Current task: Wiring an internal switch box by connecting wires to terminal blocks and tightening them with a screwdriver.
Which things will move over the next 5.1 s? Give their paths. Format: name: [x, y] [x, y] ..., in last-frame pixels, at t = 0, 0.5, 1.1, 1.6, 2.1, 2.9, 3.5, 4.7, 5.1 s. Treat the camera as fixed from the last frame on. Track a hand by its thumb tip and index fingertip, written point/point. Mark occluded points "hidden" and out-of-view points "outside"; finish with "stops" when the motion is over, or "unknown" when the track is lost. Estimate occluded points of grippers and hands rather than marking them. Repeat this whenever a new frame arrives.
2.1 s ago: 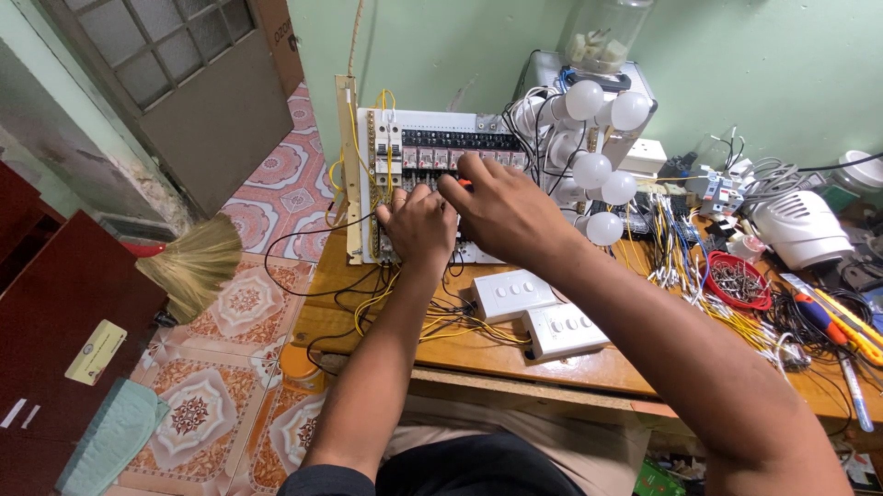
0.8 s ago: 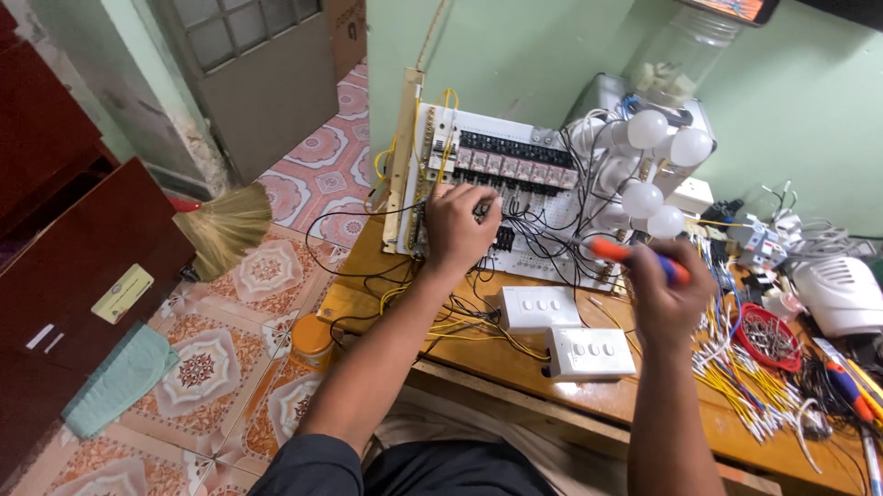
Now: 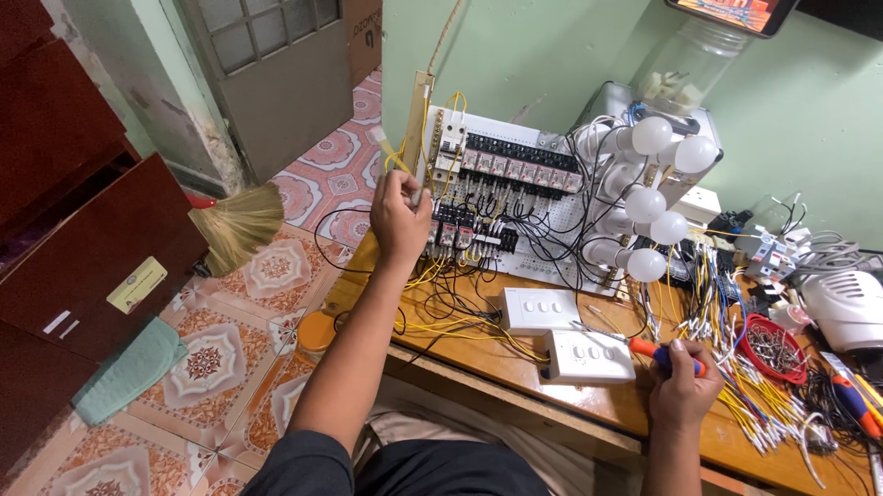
orange and blue screwdriver: [648, 350] [650, 350] [648, 348] [645, 348] [647, 349] [644, 347] [644, 345] [627, 283] [528, 198]
short yellow wire with white ends: [399, 163] [421, 155] stops
left hand: [423, 191]/[414, 188] [464, 202]/[456, 196] [482, 191]/[480, 186] [486, 197]/[482, 199] [492, 196]/[487, 195] [482, 200]/[479, 206] [488, 199]/[480, 207] [482, 210]/[478, 211] [483, 212]/[478, 213]
right hand: [677, 344]/[672, 357] [678, 345]/[672, 356] [675, 344]/[669, 353] [672, 344]/[667, 352] [672, 343]/[666, 356] [670, 341]/[667, 353] [669, 342]/[666, 353] [637, 282]/[647, 281] [521, 196]/[533, 187]

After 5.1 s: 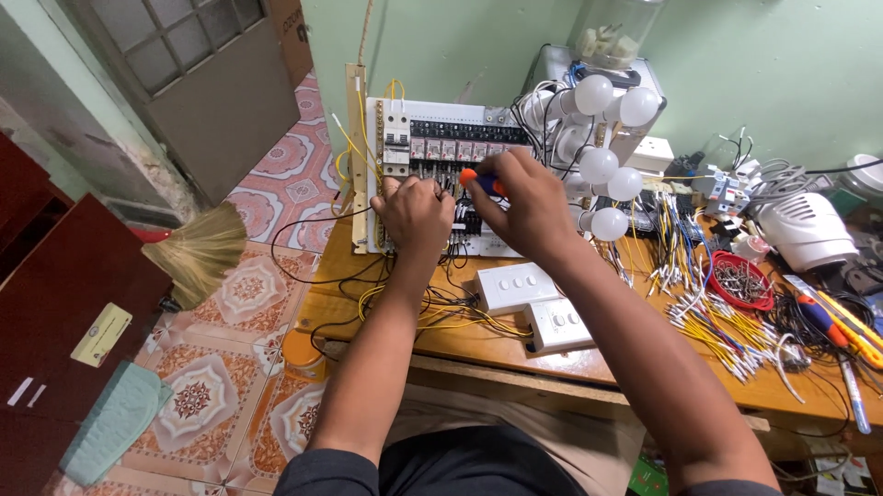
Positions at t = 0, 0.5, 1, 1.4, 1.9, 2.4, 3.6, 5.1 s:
orange and blue screwdriver: [479, 180] [458, 177] [439, 174] [440, 169] [447, 165] [449, 166] [469, 151] hidden
right hand: [471, 179]/[482, 168] [452, 184]/[460, 178] [439, 191]/[430, 180] [449, 192]/[427, 180] [438, 184]/[429, 169] [442, 180]/[430, 169] [474, 146]/[462, 138] [455, 175]/[455, 175]

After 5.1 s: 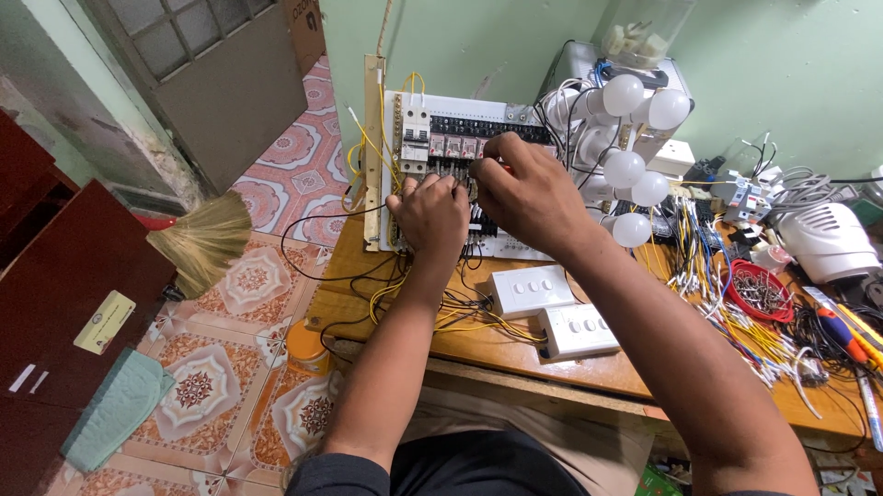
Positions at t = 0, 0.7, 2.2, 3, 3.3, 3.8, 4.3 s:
orange and blue screwdriver: hidden hidden hidden hidden [507, 195] [687, 330] [660, 332]
left hand: [459, 187]/[454, 188] [457, 187]/[452, 193] [453, 193]/[454, 193] [453, 196]/[453, 202] [463, 200]/[455, 201] [396, 160]/[399, 163] [400, 161]/[386, 141]
right hand: [479, 175]/[480, 175] [480, 189]/[473, 164] [471, 187]/[473, 189] [465, 176]/[478, 183] [500, 200]/[511, 188] [713, 329]/[701, 336] [680, 328]/[684, 338]

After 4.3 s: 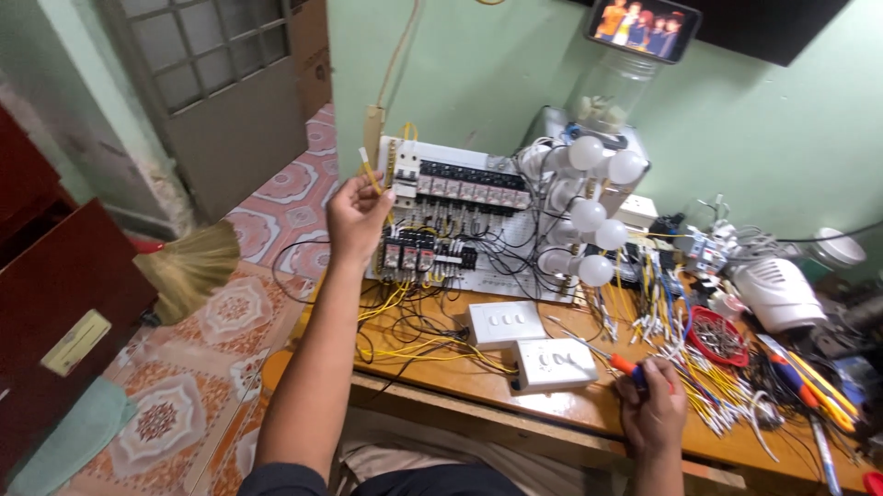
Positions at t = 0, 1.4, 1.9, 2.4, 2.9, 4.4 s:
orange and blue screwdriver: [626, 366] [619, 370] [618, 369] [618, 368] [618, 367] [464, 205]
short yellow wire with white ends: [375, 183] [435, 235] [430, 223] [422, 210] [434, 232] [436, 241]
left hand: [393, 195]/[382, 177] [451, 222]/[441, 233] [433, 230]/[428, 240] [423, 202]/[414, 208] [447, 221]/[438, 226] [444, 223]/[441, 225]
right hand: [644, 363]/[648, 373] [639, 366]/[643, 372] [639, 365]/[641, 371] [640, 365]/[639, 372] [639, 365]/[640, 371] [447, 204]/[452, 202]

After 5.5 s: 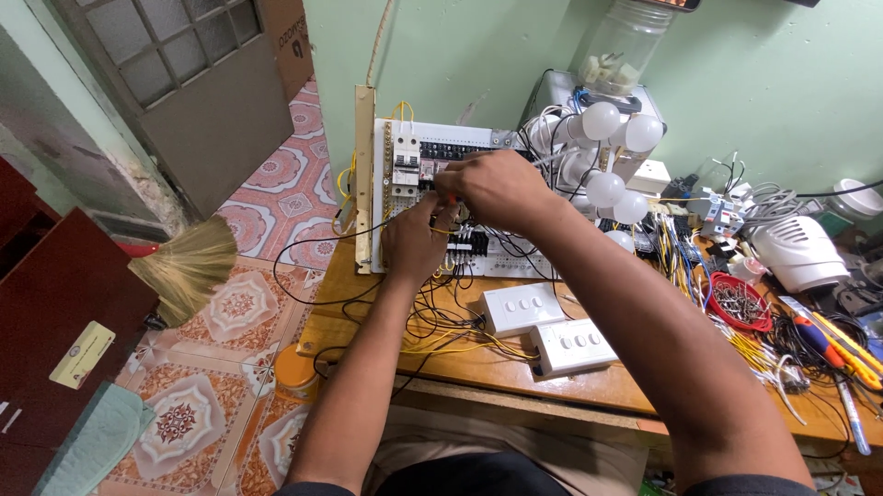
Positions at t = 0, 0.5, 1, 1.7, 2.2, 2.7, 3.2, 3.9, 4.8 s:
orange and blue screwdriver: [450, 197] [459, 174] [453, 182] [453, 185] [476, 213] [467, 236] [468, 235] [469, 235] [466, 183]
left hand: [455, 204]/[449, 204] [446, 207]/[448, 201] [453, 207]/[450, 202] [440, 206]/[439, 202] [432, 204]/[431, 206] [434, 208]/[433, 210] [438, 211]/[435, 214] [436, 208]/[437, 216] [436, 218]/[432, 222]
right hand: [464, 187]/[443, 189] [457, 184]/[451, 169] [451, 195]/[447, 183] [457, 196]/[448, 180] [469, 218]/[461, 207] [462, 245]/[457, 222] [465, 244]/[456, 220] [464, 245]/[454, 217] [449, 195]/[452, 173]

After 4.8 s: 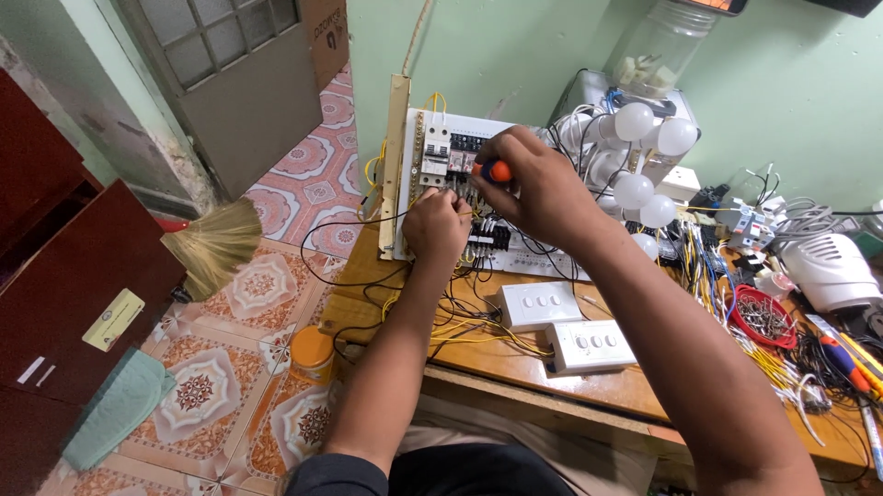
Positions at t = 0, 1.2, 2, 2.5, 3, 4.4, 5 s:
orange and blue screwdriver: [495, 172] hidden [465, 175] [466, 170] [468, 176] [523, 301] hidden
right hand: [478, 183]/[483, 161] [460, 201]/[441, 190] [463, 191]/[450, 182] [463, 191]/[449, 177] [460, 192]/[449, 180] [480, 216]/[477, 207] [478, 218]/[477, 214]

